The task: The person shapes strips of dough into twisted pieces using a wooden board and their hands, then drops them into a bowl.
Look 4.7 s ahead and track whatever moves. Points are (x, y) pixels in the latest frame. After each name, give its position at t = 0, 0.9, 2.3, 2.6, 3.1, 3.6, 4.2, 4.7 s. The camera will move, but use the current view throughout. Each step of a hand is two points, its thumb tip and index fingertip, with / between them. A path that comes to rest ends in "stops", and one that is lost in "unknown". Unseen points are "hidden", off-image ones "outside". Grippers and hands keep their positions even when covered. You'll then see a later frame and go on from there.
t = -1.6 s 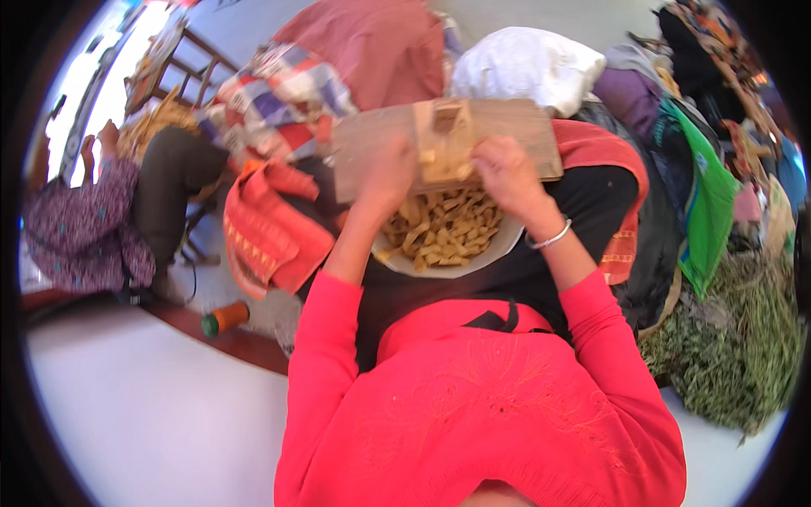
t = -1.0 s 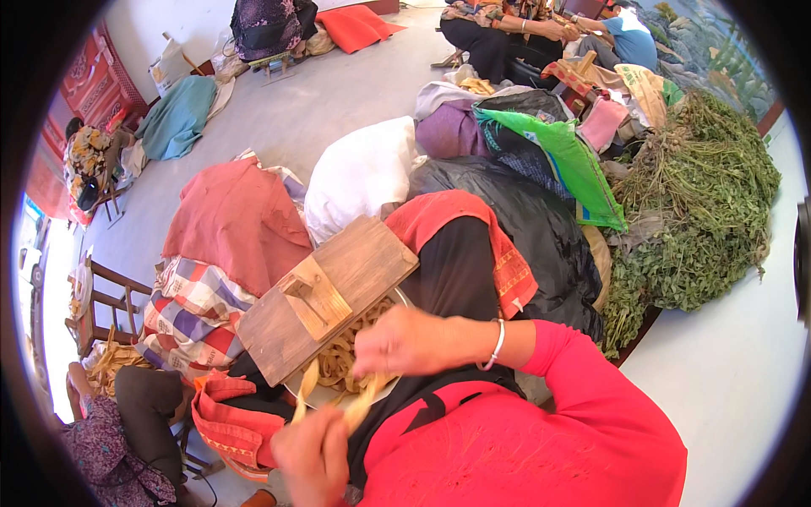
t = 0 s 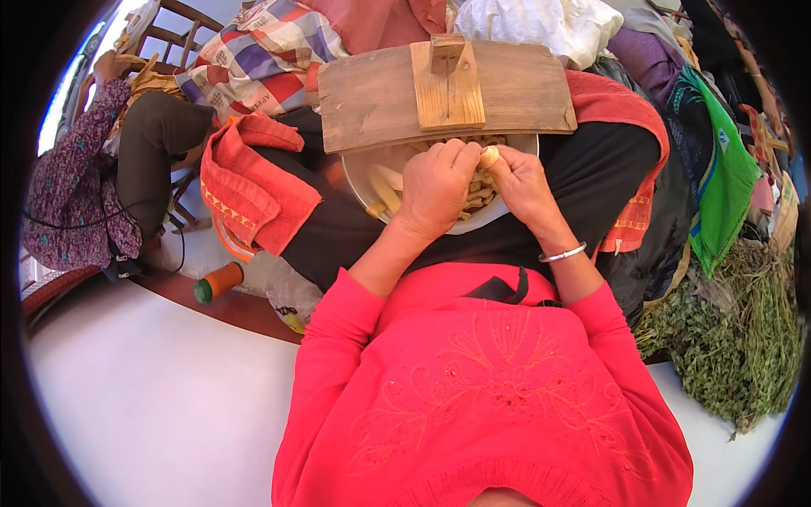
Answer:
long pale yellow dough strip: (487, 158) (471, 171) (416, 94) (487, 158) (511, 137) (493, 163) (488, 149) (492, 160)
left hand: (470, 164)/(476, 151) (454, 182)/(451, 170) (408, 81)/(402, 86) (483, 143)/(492, 155) (492, 151)/(508, 146) (472, 169)/(480, 157) (480, 142)/(482, 145) (475, 172)/(473, 163)
right hand: (482, 156)/(479, 168) (530, 131)/(545, 91) (481, 104)/(479, 99) (479, 123)/(492, 133) (499, 127)/(486, 113) (481, 159)/(486, 171) (490, 155)/(487, 151) (503, 129)/(493, 113)

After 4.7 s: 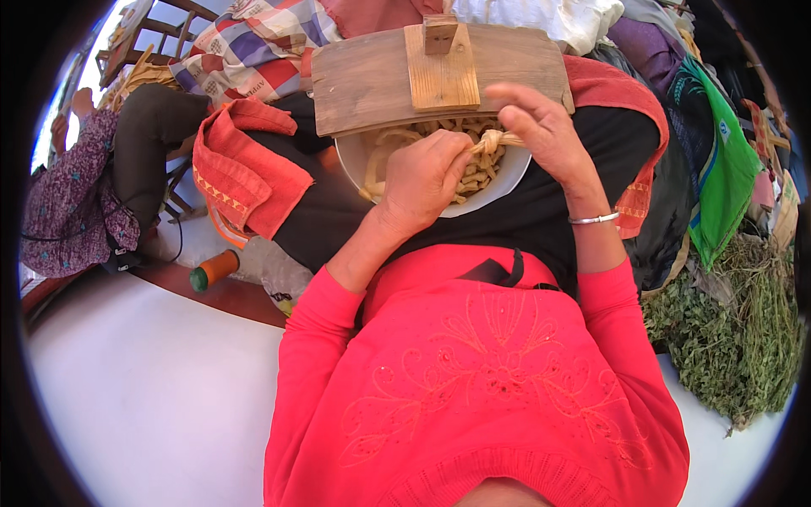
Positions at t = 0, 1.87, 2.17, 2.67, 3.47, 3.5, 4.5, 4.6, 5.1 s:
long pale yellow dough strip: (488, 142) (457, 221) (505, 118) (484, 156) (478, 149) (467, 143) (445, 80) (425, 79) (461, 133)
left hand: (470, 154)/(468, 145) (441, 143)/(463, 156) (506, 147)/(514, 132) (471, 160)/(484, 135) (448, 155)/(448, 155) (441, 159)/(438, 156) (424, 77)/(422, 74) (413, 78)/(408, 75) (446, 101)/(433, 110)
right hand: (498, 110)/(489, 95) (477, 211)/(472, 218) (508, 118)/(499, 93) (480, 147)/(467, 160) (501, 130)/(493, 122) (503, 130)/(495, 121) (471, 77)/(468, 73) (469, 84)/(468, 78) (467, 113)/(475, 120)

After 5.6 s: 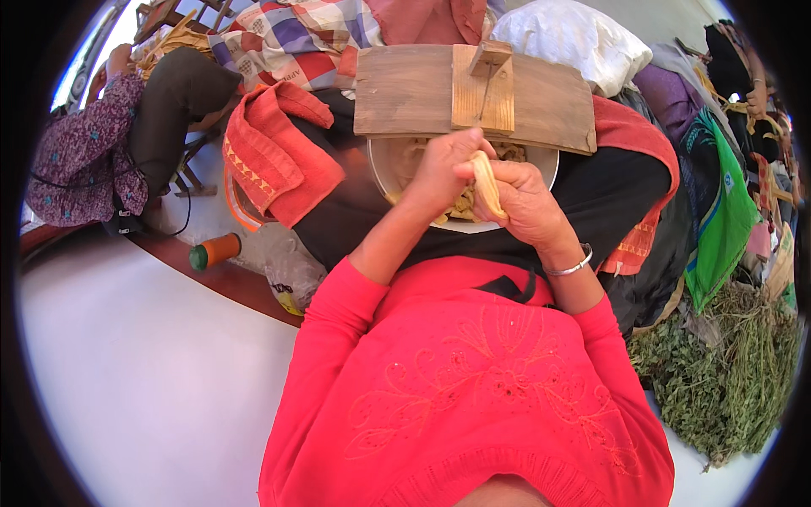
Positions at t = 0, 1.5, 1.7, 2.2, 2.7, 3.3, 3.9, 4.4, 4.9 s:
long pale yellow dough strip: (485, 185) (514, 165) (515, 169) (518, 164) (518, 185) (496, 198) (499, 133) (488, 105) (488, 104)
left hand: (478, 133)/(493, 160) (515, 177)/(500, 176) (506, 162)/(510, 182) (494, 177)/(493, 172) (515, 192)/(508, 173) (465, 197)/(458, 197) (481, 128)/(487, 127) (467, 97)/(471, 100) (465, 93)/(465, 96)
right hand: (480, 181)/(457, 177) (512, 182)/(508, 175) (524, 173)/(521, 165) (537, 173)/(536, 154) (529, 195)/(534, 195) (529, 205)/(532, 198) (525, 132)/(522, 130) (514, 109)/(513, 110) (516, 112)/(515, 110)

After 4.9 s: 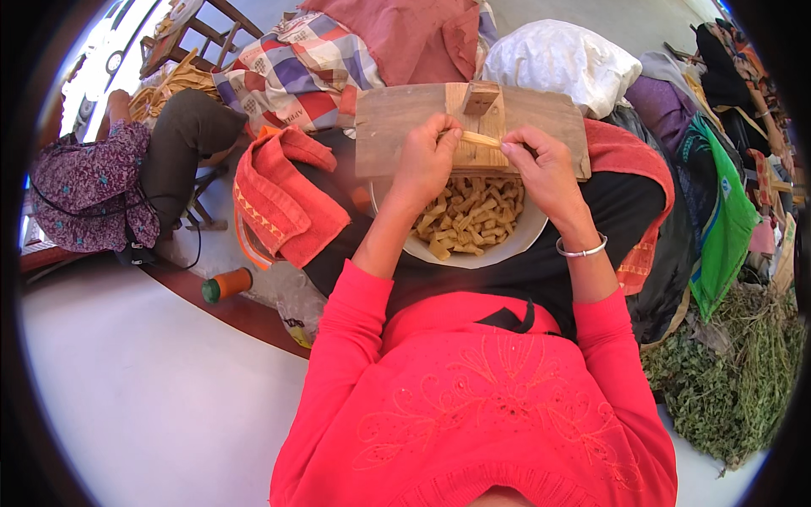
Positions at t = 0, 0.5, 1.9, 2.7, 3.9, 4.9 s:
long pale yellow dough strip: (480, 139) (485, 166) hidden hidden hidden hidden
long pale yellow dough strip: hidden hidden hidden (488, 245) (519, 241) (524, 172)
left hand: (457, 130)/(458, 132) (449, 160)/(448, 154) (431, 221)/(422, 214) (498, 242)/(500, 248) (528, 260)/(529, 244) (523, 196)/(529, 203)
right hand: (507, 145)/(507, 143) (524, 165)/(524, 160) (497, 227)/(499, 205) (500, 248)/(502, 213) (541, 214)/(544, 218) (529, 167)/(525, 155)

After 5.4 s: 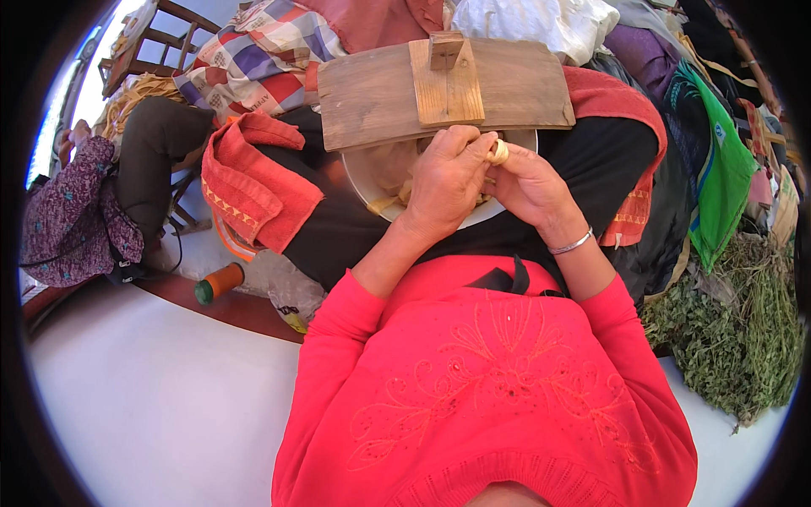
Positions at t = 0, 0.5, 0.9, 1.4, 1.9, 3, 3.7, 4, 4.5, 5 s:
long pale yellow dough strip: (497, 152) (488, 140) (479, 141) (451, 89) (442, 103) (487, 141) (489, 133) (472, 152) (478, 147) (456, 96)
left hand: (487, 157)/(498, 133) (476, 141)/(481, 145) (458, 149)/(455, 140) (428, 87)/(432, 95) (428, 93)/(422, 102) (465, 153)/(471, 138) (481, 131)/(480, 139) (453, 165)/(454, 169) (470, 147)/(468, 140) (431, 99)/(434, 101)
right hand: (499, 143)/(476, 148) (503, 129)/(499, 122) (494, 121)/(489, 110) (476, 86)/(474, 87) (468, 95)/(471, 85) (482, 142)/(490, 149) (496, 141)/(494, 139) (506, 122)/(499, 108) (487, 141)/(479, 136) (483, 90)/(479, 93)

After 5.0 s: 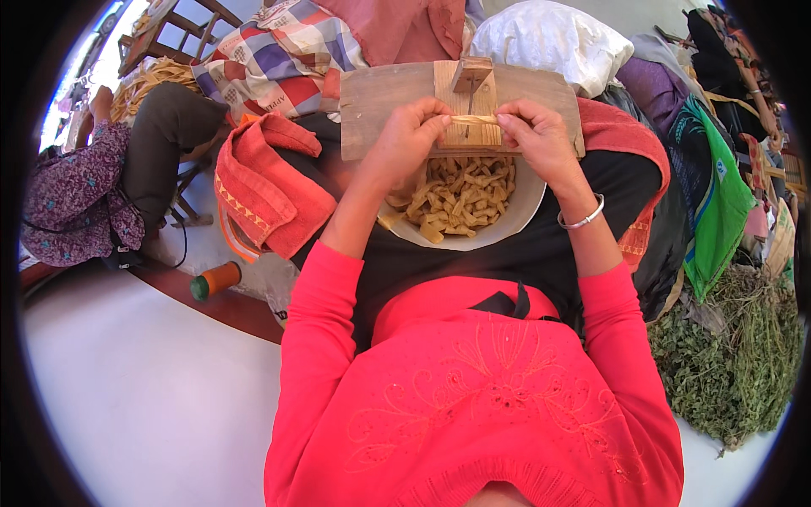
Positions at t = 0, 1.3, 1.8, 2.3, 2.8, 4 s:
long pale yellow dough strip: (473, 120) (524, 152) (479, 203) (495, 169) (489, 172) (486, 167)
left hand: (448, 121)/(450, 123) (530, 188)/(535, 166) (467, 209)/(482, 186) (485, 159)/(489, 169) (474, 180)/(470, 173) (487, 167)/(482, 155)
right hand: (500, 117)/(495, 119) (514, 149)/(505, 120) (476, 199)/(458, 205) (503, 169)/(503, 160) (489, 177)/(479, 166) (500, 186)/(497, 180)

